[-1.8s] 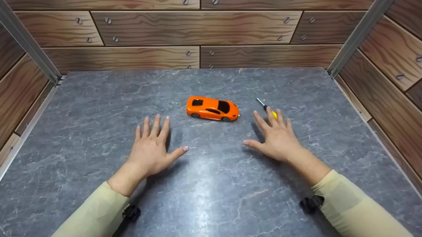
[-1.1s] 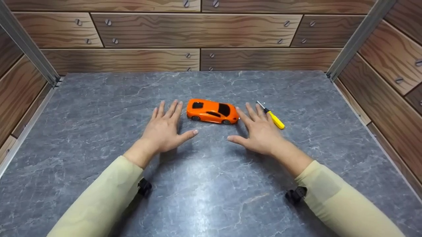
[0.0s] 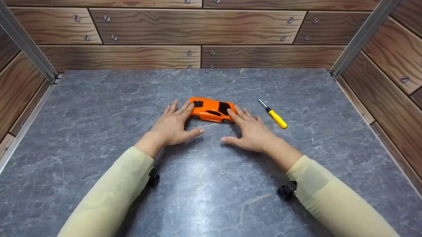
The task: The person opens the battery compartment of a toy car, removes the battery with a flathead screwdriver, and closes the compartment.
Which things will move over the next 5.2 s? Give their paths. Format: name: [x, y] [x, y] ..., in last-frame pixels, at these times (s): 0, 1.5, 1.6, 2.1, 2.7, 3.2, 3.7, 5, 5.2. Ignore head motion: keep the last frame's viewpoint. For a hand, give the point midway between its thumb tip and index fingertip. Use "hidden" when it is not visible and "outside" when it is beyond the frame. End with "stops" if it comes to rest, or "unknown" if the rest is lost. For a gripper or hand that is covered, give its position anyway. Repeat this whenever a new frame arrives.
orange toy car: [212, 111] [211, 128] [211, 130] [212, 138] [213, 144] stops
left hand: [205, 120] [205, 144] [205, 146] [206, 155] [206, 162] [201, 158] [197, 145] stops
right hand: [230, 126] [234, 146] [234, 147] [237, 156] [239, 161] [241, 153] [244, 139] unknown

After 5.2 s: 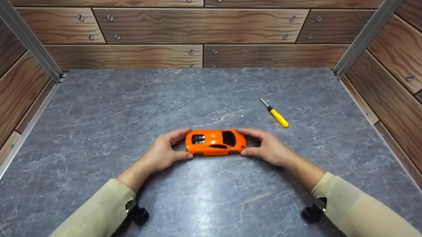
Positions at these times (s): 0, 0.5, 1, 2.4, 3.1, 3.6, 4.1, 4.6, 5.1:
orange toy car: [216, 142] [216, 142] [216, 140] [218, 132] [219, 132] [219, 134] [218, 133] [216, 136] [215, 141]
left hand: [200, 144] [200, 144] [199, 142] [198, 134] [200, 135] [198, 133] [197, 132] [197, 137] [198, 141]
right hand: [243, 143] [243, 143] [245, 141] [249, 135] [251, 136] [252, 132] [253, 132] [250, 137] [247, 140]

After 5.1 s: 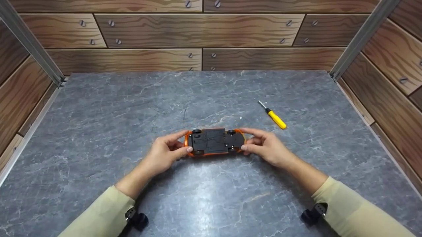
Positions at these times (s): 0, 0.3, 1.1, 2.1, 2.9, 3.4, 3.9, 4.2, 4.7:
left hand: [198, 142] [198, 144] [197, 142] [197, 152] [199, 158] [200, 164] [205, 172] [209, 177] [216, 180]
right hand: [246, 141] [244, 142] [245, 141] [246, 144] [241, 155] [240, 148] [242, 139] [238, 134] [233, 130]

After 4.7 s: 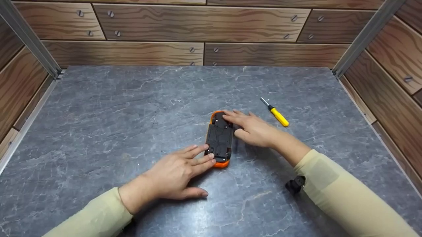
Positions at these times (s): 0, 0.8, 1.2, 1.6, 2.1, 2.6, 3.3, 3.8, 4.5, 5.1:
left hand: [218, 178] [224, 181] [224, 174] [218, 149] [218, 141] [218, 141] [219, 144] stops
right hand: [235, 126] [230, 125] [232, 120] [235, 122] [233, 129] [232, 131] [232, 133] stops

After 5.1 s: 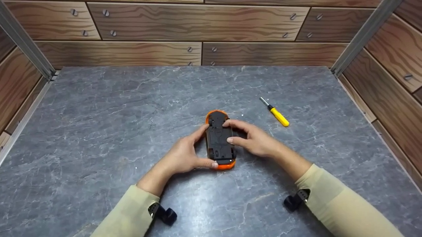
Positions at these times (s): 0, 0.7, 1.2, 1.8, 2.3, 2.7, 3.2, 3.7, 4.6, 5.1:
black battery cover: [220, 136] [219, 137] [220, 136] [221, 135] [221, 135] [221, 134] [220, 134] [220, 135] [221, 134] [223, 127]
right hand: [230, 135] [231, 135] [231, 135] [232, 134] [233, 133] [233, 132] [232, 132] [233, 132] [233, 132] [237, 126]

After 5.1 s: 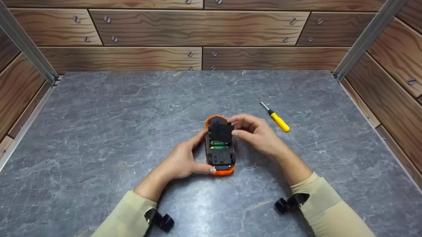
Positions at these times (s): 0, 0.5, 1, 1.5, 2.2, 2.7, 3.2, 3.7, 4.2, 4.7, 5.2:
black battery cover: [222, 132] [227, 121] [240, 112] [241, 117] stops
right hand: [236, 131] [242, 124] [253, 117] [253, 121] [252, 122] [254, 122] [255, 122] [256, 122] [262, 121] [278, 109] [281, 116]

